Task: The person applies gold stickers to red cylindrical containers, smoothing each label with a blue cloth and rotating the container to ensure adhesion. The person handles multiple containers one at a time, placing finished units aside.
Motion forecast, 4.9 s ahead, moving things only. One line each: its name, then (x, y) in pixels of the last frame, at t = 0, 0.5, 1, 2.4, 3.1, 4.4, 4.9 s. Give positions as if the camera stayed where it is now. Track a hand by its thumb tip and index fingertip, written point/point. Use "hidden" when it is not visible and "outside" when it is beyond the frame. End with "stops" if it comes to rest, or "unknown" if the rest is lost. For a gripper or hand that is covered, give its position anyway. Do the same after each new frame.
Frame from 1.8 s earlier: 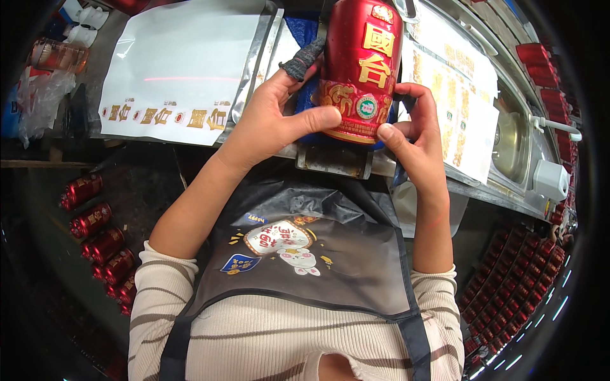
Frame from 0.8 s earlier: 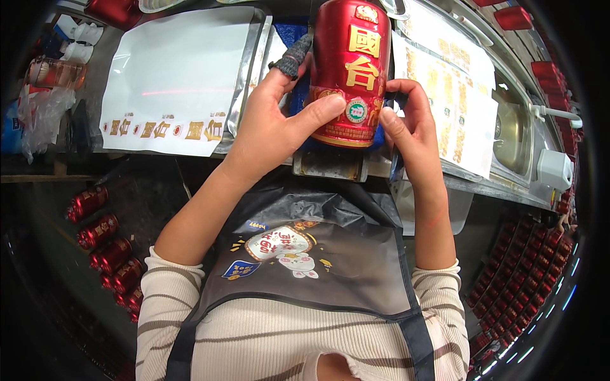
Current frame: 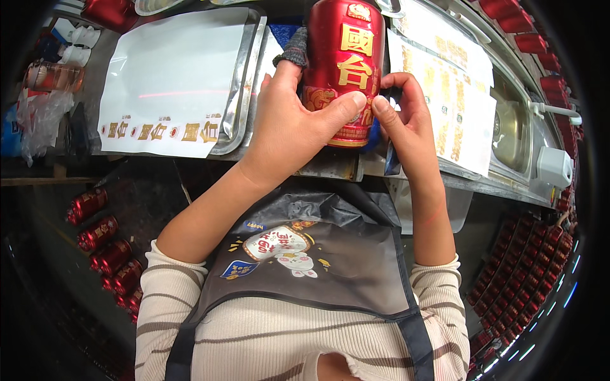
dark blue squeegee card: (390, 129) (389, 140) (385, 140) (393, 160) (388, 159) (401, 134) (382, 130)
left hand: (362, 99)/(330, 69) (358, 106)/(328, 63) (350, 103)/(330, 62) (324, 125)/(299, 67) (327, 124)/(303, 63) (322, 122)/(301, 66) (340, 137)/(326, 99)
right hand: (372, 99)/(381, 84) (367, 105)/(381, 85) (358, 107)/(381, 86) (371, 125)/(380, 92) (365, 123)/(377, 94) (389, 119)/(402, 107) (389, 120)/(402, 110)

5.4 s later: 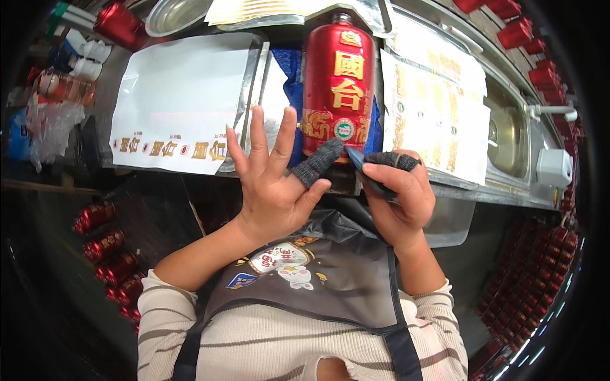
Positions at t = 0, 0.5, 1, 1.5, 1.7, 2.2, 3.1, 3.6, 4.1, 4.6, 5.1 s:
dark blue squeegee card: (370, 173) (338, 177) (339, 222) (358, 190) (354, 190) (400, 149) (382, 155) (312, 183) (399, 148) (387, 142) (387, 146)
left hand: (326, 180)/(311, 166) (309, 172)/(292, 142) (339, 163)/(314, 80) (336, 119)/(305, 76) (336, 123)/(307, 77) (335, 122)/(311, 75) (329, 128)/(300, 77) (290, 132)/(283, 95) (348, 165)/(341, 94) (344, 167)/(346, 122) (338, 159)/(330, 108)
right hand: (368, 167)/(371, 157) (355, 172)/(348, 159) (332, 207)/(316, 177) (359, 184)/(369, 128) (354, 187)/(358, 132) (396, 148)/(408, 123) (374, 160)/(372, 140) (328, 177)/(314, 161) (388, 134)/(399, 131) stops

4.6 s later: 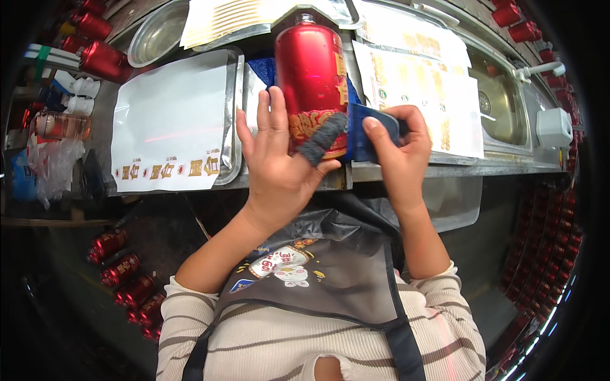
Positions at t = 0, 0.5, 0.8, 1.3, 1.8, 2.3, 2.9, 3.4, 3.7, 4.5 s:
dark blue squeegee card: (370, 131) (371, 135) (380, 133) (366, 169) (368, 170) (361, 161) (315, 135) (370, 133) (377, 129) (328, 174)
left hand: (333, 164)/(325, 119) (325, 157)/(307, 108) (328, 163)/(288, 92) (295, 108)/(291, 94) (318, 122)/(286, 87) (319, 123)/(290, 91) (318, 156)/(277, 94) (322, 159)/(286, 98) (320, 156)/(289, 100) (309, 156)/(311, 124)
right hand: (368, 124)/(380, 120) (366, 123)/(378, 121) (382, 121)/(384, 112) (349, 122)/(347, 118) (341, 119)/(344, 117) (335, 120)/(344, 119) (314, 136)/(322, 112) (361, 124)/(373, 116) (373, 117)/(383, 111) (340, 169)/(334, 162)

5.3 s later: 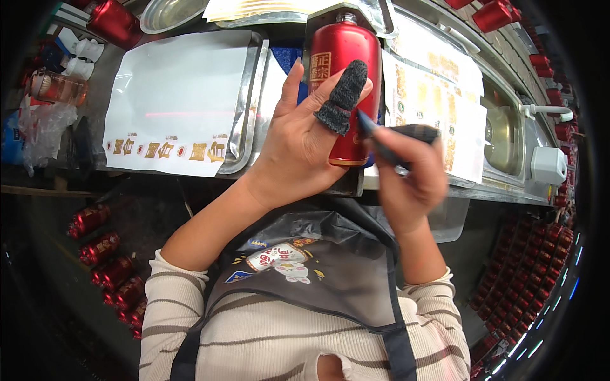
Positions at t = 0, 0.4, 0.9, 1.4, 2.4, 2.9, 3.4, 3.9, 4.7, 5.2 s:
red bottle with gold labels: (345, 90) (335, 93) (333, 96) (338, 94) (344, 96) (312, 143) (168, 359) (182, 366) (177, 372) (177, 372)
dark blue squeegee card: (381, 145) (390, 164) (392, 154) (389, 175) hidden hidden (279, 114) (330, 33) (360, 102) (421, 66)
left hand: (348, 153)/(362, 88) (329, 157)/(309, 81) (337, 164)/(318, 90) (335, 176)/(335, 138) (342, 8)/(324, 27) (230, 118)/(231, 106) (161, 342)/(165, 348) (176, 362)/(178, 366) (102, 271)/(96, 269) (183, 78)/(177, 89)
right hand: (366, 158)/(374, 142) (370, 174)/(378, 157) (388, 140)/(397, 136) (393, 148)/(394, 145) (348, 164)/(393, 90) (325, 224)/(324, 134) (283, 135)/(236, 90) (332, 64)/(313, 29) (360, 61)/(335, 70) (446, 50)/(421, 49)

